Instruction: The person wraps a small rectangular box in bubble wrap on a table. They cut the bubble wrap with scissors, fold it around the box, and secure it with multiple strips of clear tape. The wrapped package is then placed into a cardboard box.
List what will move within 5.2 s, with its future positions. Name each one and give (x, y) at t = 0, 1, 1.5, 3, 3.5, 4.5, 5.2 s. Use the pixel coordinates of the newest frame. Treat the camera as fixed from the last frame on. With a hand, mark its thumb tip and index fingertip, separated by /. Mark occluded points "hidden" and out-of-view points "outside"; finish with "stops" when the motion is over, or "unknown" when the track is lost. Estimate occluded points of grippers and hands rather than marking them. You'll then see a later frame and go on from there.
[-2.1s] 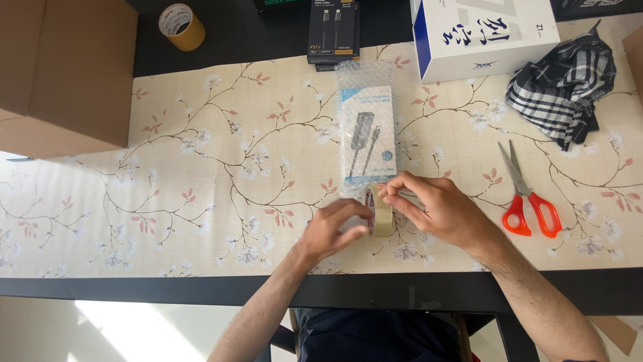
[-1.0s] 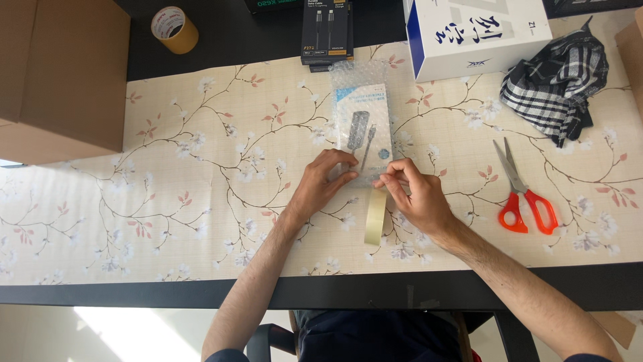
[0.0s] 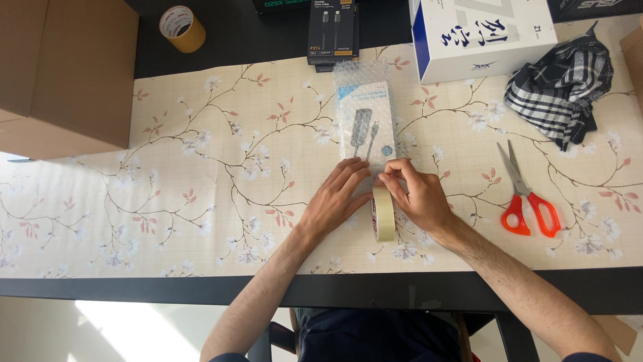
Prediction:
left hand: (373, 192)/(371, 174) (362, 178)/(368, 175) (370, 198)/(372, 187) (363, 184)/(366, 168) (365, 173)/(367, 161) (368, 195)/(369, 188) (371, 196)/(369, 190)
right hand: (385, 175)/(388, 173) (383, 177)/(386, 178) (378, 178)/(382, 176) (378, 172)/(382, 173) (391, 167)/(391, 169) (374, 169)/(377, 168) (371, 162)/(375, 163)

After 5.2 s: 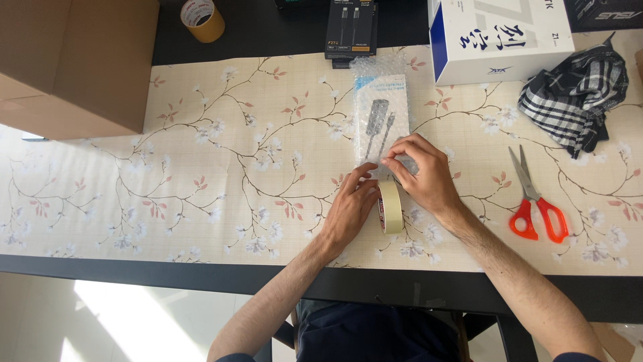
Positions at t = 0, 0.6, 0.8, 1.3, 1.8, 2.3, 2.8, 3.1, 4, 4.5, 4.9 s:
clear tape roll: (390, 206) (390, 203) (390, 200) (389, 202) (388, 199) (392, 193) (390, 199) (391, 203) stops
red-handled scissors: (532, 197) (532, 197) (532, 197) (532, 197) (532, 197) (532, 197) (532, 197) (532, 197) (529, 200) (461, 207) (457, 207)
left hand: (382, 192)/(380, 186) (381, 189)/(377, 187) (383, 188)/(377, 187) (383, 192)/(378, 188) (382, 192)/(379, 183) (377, 209)/(389, 206) (398, 224)/(385, 222) (397, 228)/(386, 223) (399, 235)/(389, 227) (398, 235)/(393, 226) (397, 239)/(394, 230)
right hand: (385, 158)/(389, 159) (384, 152)/(387, 153) (384, 150)/(388, 150) (388, 151)/(390, 148) (385, 148)/(389, 152) (387, 165)/(386, 154) (385, 164)/(385, 155) (398, 162)/(390, 153) (516, 231)/(546, 225) (485, 234)/(461, 215) (480, 224)/(460, 211)

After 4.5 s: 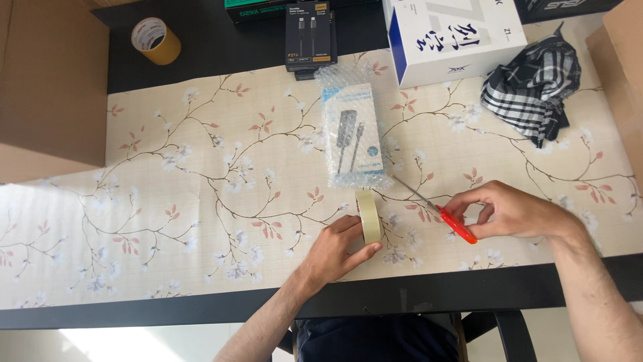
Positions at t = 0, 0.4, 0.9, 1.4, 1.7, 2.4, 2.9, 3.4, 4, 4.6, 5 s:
clear tape roll: (368, 217) (365, 218) (365, 219) (366, 224) (355, 238) (280, 191) stops
red-handled scissors: (438, 209) (435, 208) (413, 194) (412, 193) (423, 192) (465, 172) stops
left hand: (379, 246)/(373, 236) (377, 251)/(374, 241) (376, 252)/(367, 245) (376, 256)/(366, 250) (369, 266)/(351, 262) (318, 198)/(294, 196) (351, 180)/(348, 172) (349, 172)/(352, 165) (356, 181)/(356, 172) (356, 185)/(356, 170) (366, 189)/(363, 163)
right hand: (464, 234)/(439, 216) (458, 224)/(438, 210) (433, 206)/(428, 209) (431, 207)/(431, 207) (446, 211)/(429, 206) (472, 193)/(487, 178) (370, 196)/(363, 186) (371, 194)/(364, 191) (367, 195)/(366, 189) (365, 188)/(363, 173) (381, 172)/(370, 155)

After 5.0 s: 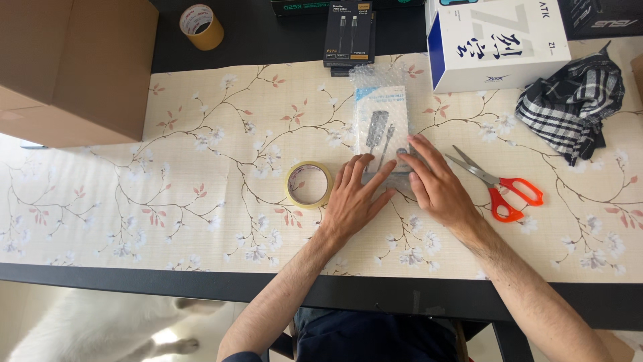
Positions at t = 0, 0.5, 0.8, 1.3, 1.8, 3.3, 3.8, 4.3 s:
bubble-wrapped white and blue box: (382, 128) (391, 141) (398, 146) (398, 145) (380, 148) (374, 144) (378, 147) (379, 148)
left hand: (392, 188)/(393, 162) (394, 195)/(373, 180) (378, 195)/(379, 176) (359, 183)/(387, 161) (393, 198)/(403, 178) (369, 210)/(373, 197) (361, 202)/(365, 198) (379, 202)/(375, 196)
right hand: (409, 173)/(399, 155) (421, 176)/(404, 157) (433, 176)/(412, 160) (430, 172)/(423, 152) (424, 173)/(418, 152) (399, 215)/(386, 202) (401, 214)/(392, 205) (400, 208)/(393, 198)

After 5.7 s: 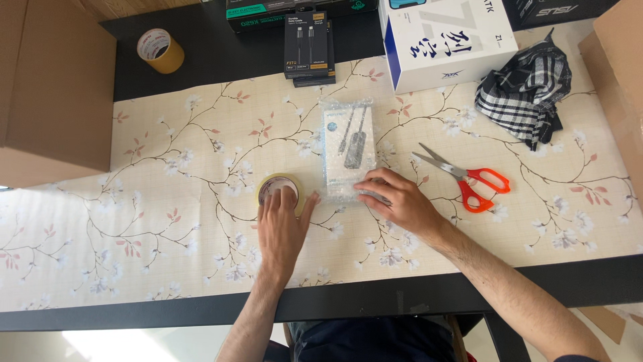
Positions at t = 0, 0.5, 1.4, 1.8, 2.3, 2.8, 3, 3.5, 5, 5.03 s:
clear tape roll: (279, 193) (306, 188) (356, 216) (360, 218) (365, 223) (365, 224) (371, 226) (335, 218) (344, 214) (345, 214)
left hand: (318, 196)/(298, 204) (312, 203)/(325, 196) (366, 232)/(368, 206) (363, 242)/(365, 217) (376, 259)/(374, 239) (380, 257)/(375, 245) (383, 255)/(380, 244) (307, 215)/(320, 228) (358, 248)/(353, 218) (358, 249)/(353, 222)
right hand: (359, 200)/(356, 187) (364, 191)/(357, 185) (371, 188)/(357, 177) (367, 212)/(357, 200) (374, 231)/(363, 198) (384, 253)/(364, 209) (383, 245)/(365, 203) (373, 228)/(359, 202) (352, 249)/(348, 219) (355, 247)/(348, 215)

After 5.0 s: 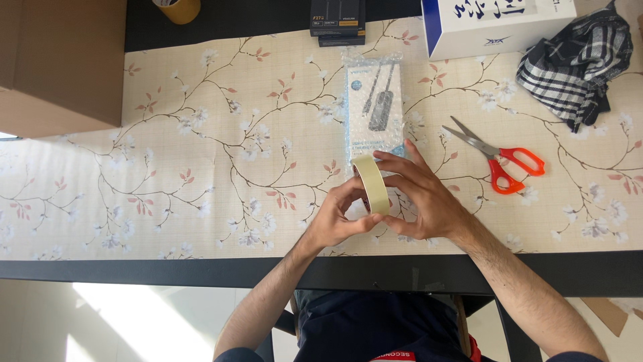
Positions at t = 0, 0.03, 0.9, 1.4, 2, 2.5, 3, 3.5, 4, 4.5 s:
left hand: (383, 222)/(380, 191) (384, 223)/(381, 195) (384, 209)/(381, 205) (373, 201)/(376, 201) (382, 207)/(373, 201) stops
right hand: (377, 223)/(375, 192) (380, 221)/(375, 187) (388, 210)/(391, 179) (388, 205)/(391, 185) (389, 205)/(395, 188) (393, 200)/(394, 189) (393, 199)/(392, 188) (393, 202)/(394, 197) (395, 202)/(394, 188) (398, 199)/(400, 183)

